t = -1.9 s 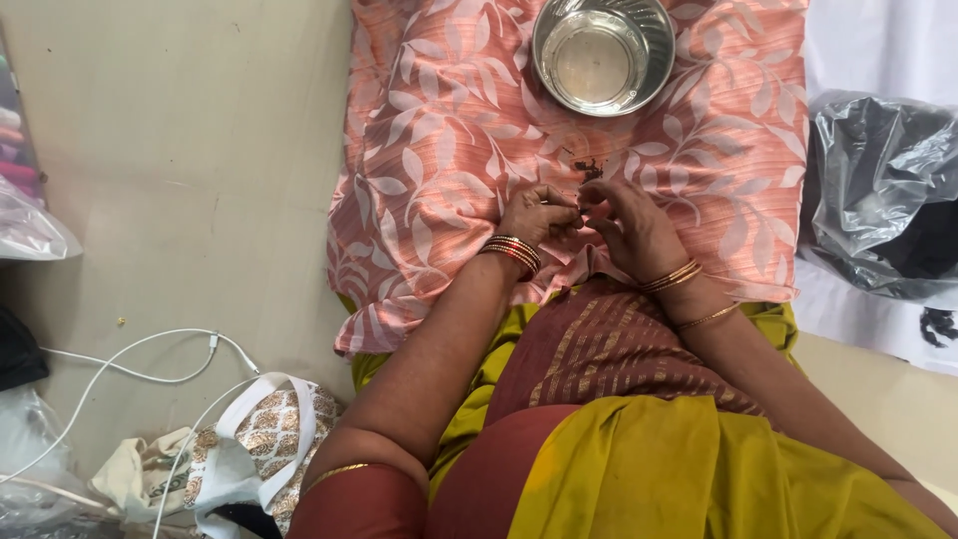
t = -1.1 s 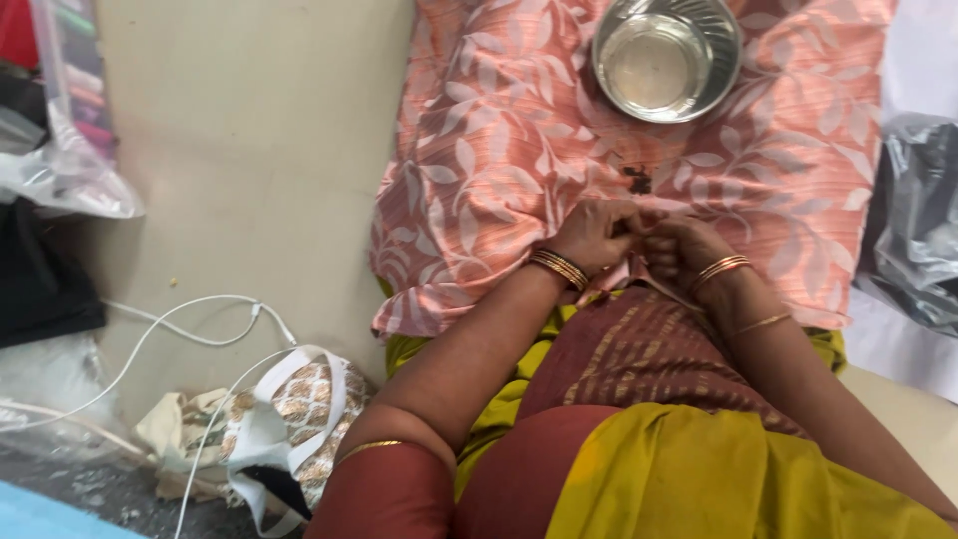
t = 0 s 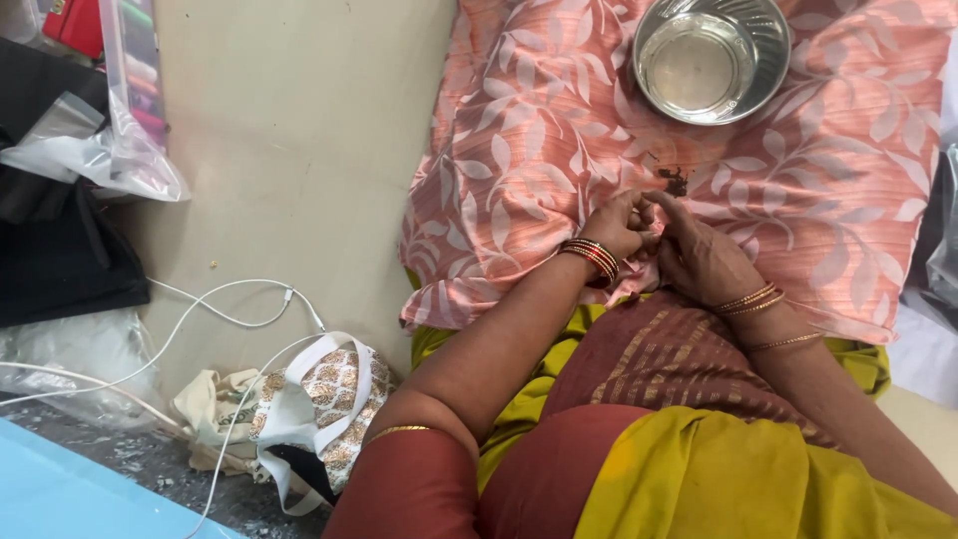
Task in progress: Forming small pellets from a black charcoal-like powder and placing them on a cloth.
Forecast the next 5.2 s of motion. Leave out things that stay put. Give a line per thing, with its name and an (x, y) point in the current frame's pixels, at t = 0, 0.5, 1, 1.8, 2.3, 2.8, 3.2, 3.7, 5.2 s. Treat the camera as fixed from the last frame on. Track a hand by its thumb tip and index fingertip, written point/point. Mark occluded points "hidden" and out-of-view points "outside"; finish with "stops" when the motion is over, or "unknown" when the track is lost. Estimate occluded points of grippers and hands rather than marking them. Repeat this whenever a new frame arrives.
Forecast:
small twisted black pellet: (650, 214) (665, 236) (639, 231) (648, 233) (651, 237) (641, 229) (642, 235) (655, 238) (646, 233)
left hand: (656, 236)/(651, 218) (662, 226)/(665, 209) (639, 230)/(631, 218) (641, 233)/(651, 224) (647, 232)/(647, 231) (638, 229)/(636, 241) (640, 231)/(639, 242) (647, 235)/(654, 231) (644, 227)/(648, 228)
right hand: (665, 250)/(660, 191) (682, 227)/(675, 207) (655, 248)/(652, 221) (647, 237)/(663, 250) (662, 228)/(653, 238) (660, 249)/(653, 216) (652, 246)/(662, 244) (660, 239)/(666, 253) (656, 231)/(660, 237)

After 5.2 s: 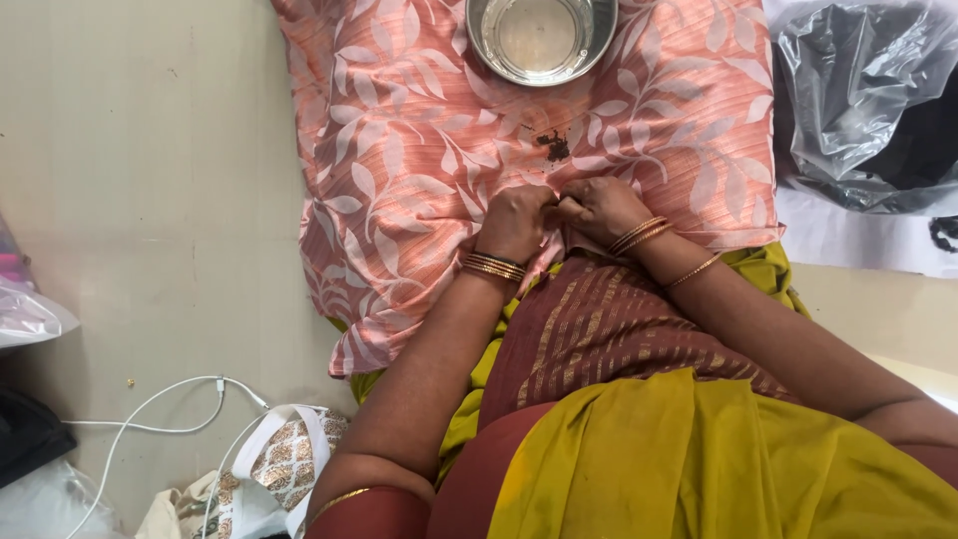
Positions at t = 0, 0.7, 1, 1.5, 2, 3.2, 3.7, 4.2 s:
small twisted black pellet: (555, 205) (570, 204) (607, 187) outside (927, 241) hidden hidden hidden
thin black wrapper piece: hidden hidden hidden hidden hidden (918, 105) (957, 61) (534, 155)
left hand: (551, 202)/(555, 201) (561, 207)/(560, 200) (551, 193)/(554, 153) (545, 223)/(543, 194) (542, 234)/(541, 234) (574, 233)/(560, 239) (570, 221)/(555, 231) (564, 217)/(548, 231)
right hand: (563, 201)/(570, 205) (566, 195)/(566, 216) (616, 183)/(602, 194) outside/(956, 259) (940, 248)/(929, 240) (862, 151)/(866, 133) (950, 49)/(956, 37) (571, 135)/(568, 129)

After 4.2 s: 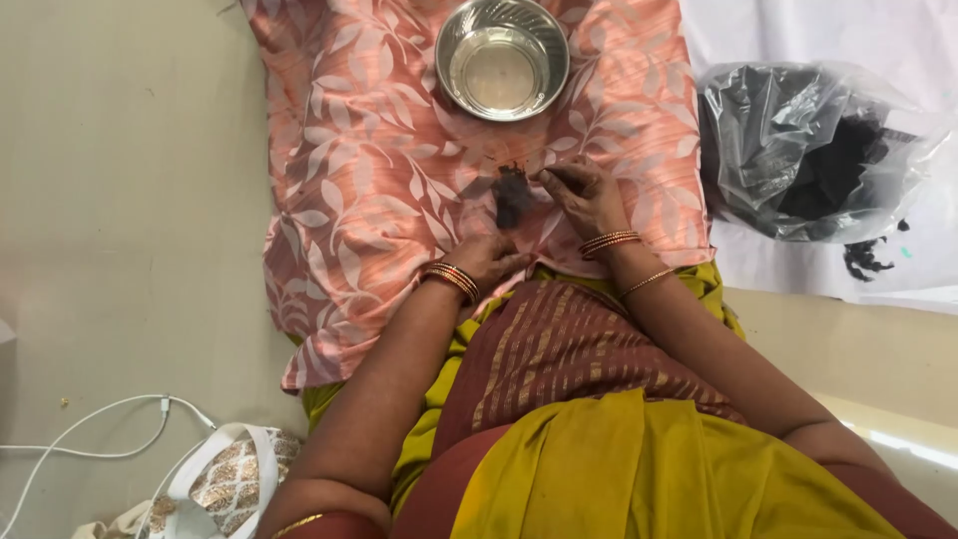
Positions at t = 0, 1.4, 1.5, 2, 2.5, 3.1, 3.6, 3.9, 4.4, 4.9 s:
thin black wrapper piece: (510, 199) (510, 199) (510, 199) (510, 199) (511, 175) (486, 212) (484, 191) (474, 213) (472, 215) (456, 209)
thin black square piece: hidden hidden hidden hidden hidden (516, 162) (476, 188) stops
left hand: (532, 257)/(516, 269) (487, 214)/(478, 213) (488, 219)/(481, 215) (487, 229)/(492, 217) (486, 192)/(498, 198) (488, 202)/(479, 197) (472, 182)/(463, 178) (483, 211)/(471, 206) (488, 209)/(481, 206) (473, 201)/(462, 196)
right hand: (541, 180)/(538, 175) (568, 173)/(563, 157) (584, 153)/(580, 136) (554, 156)/(546, 154) (521, 178)/(516, 175) (515, 184)/(513, 124) (499, 233)/(480, 218) (518, 206)/(507, 197) (541, 151)/(537, 124) (497, 234)/(460, 192)

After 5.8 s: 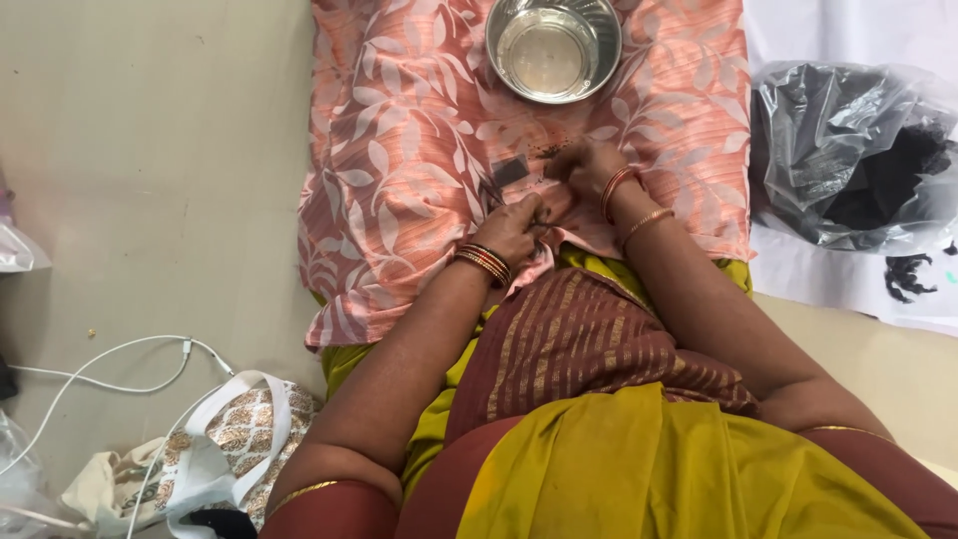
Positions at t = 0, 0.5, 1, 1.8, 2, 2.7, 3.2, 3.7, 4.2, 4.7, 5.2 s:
thin black wrapper piece: (491, 195) (491, 195) (491, 195) (491, 195) (491, 195) (522, 204) (520, 203) (523, 205) (527, 206) (530, 205) (533, 212)
left hand: (540, 228)/(543, 220) (533, 237)/(533, 229) (539, 243)/(534, 224) (536, 244)/(533, 224) (535, 221)/(535, 212) (524, 203)/(537, 193) (525, 212)/(543, 194) (528, 214)/(546, 197) (528, 218)/(544, 201) (527, 214)/(544, 195) (528, 226)/(544, 205)
right hand: (573, 174)/(551, 171) (572, 148)/(568, 123) (550, 169)/(522, 153) (559, 161)/(557, 155) (563, 163)/(557, 163) (555, 161)/(554, 152) (539, 207)/(532, 201) (546, 203)/(530, 201) (546, 196)/(531, 201) (557, 216)/(547, 207) (555, 217)/(552, 210)

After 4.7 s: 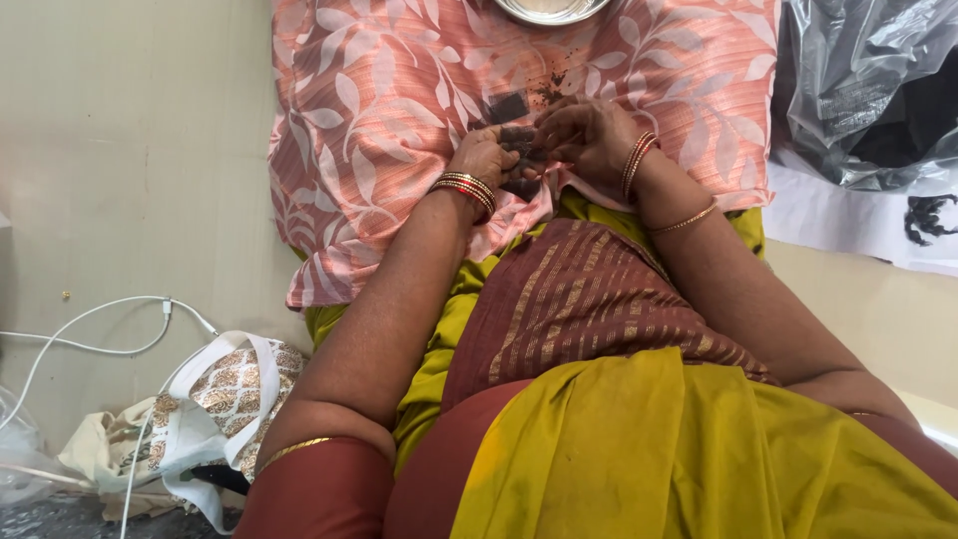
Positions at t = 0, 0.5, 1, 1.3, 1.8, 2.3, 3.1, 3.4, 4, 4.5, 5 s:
thin black wrapper piece: (518, 141) (522, 149) (520, 153) (522, 154) (527, 152) (535, 132) (537, 132) (534, 137) (534, 131) (535, 144) (547, 140)
left hand: (516, 153)/(535, 131) (517, 166)/(534, 142) (515, 169)/(525, 141) (521, 166)/(530, 147) (522, 166)/(537, 151) (505, 136)/(514, 135) (532, 140)/(535, 134) (529, 138)/(529, 134) (527, 137)/(526, 130) (531, 141)/(538, 137) (534, 140)/(541, 134)
right hand: (548, 154)/(537, 144) (547, 155)/(543, 148) (535, 158)/(534, 151) (533, 156)/(530, 149) (535, 156)/(530, 136) (549, 132)/(551, 123) (546, 142)/(547, 133) (547, 141)/(545, 131) (544, 161)/(528, 100) (542, 148)/(542, 135) (554, 149)/(531, 113)

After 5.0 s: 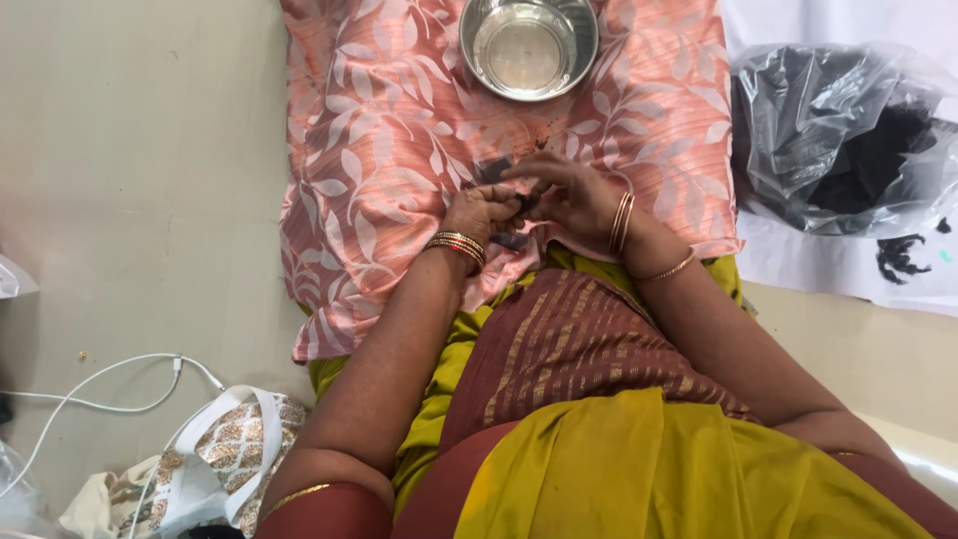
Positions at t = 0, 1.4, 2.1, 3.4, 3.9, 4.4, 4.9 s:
thin black wrapper piece: (527, 202) (536, 220) (527, 211) (549, 223) (518, 203) (529, 223) (543, 219)
left hand: (516, 202)/(523, 197) (535, 220)/(532, 219) (525, 211)/(527, 211) (536, 228)/(558, 199) (517, 225)/(525, 219) (525, 220)/(529, 226) (547, 228)/(556, 208)
right hand: (531, 211)/(509, 182) (547, 231)/(550, 220) (535, 209)/(531, 213) (554, 207)/(561, 228) (534, 236)/(518, 192) (540, 232)/(543, 220) (548, 208)/(562, 222)

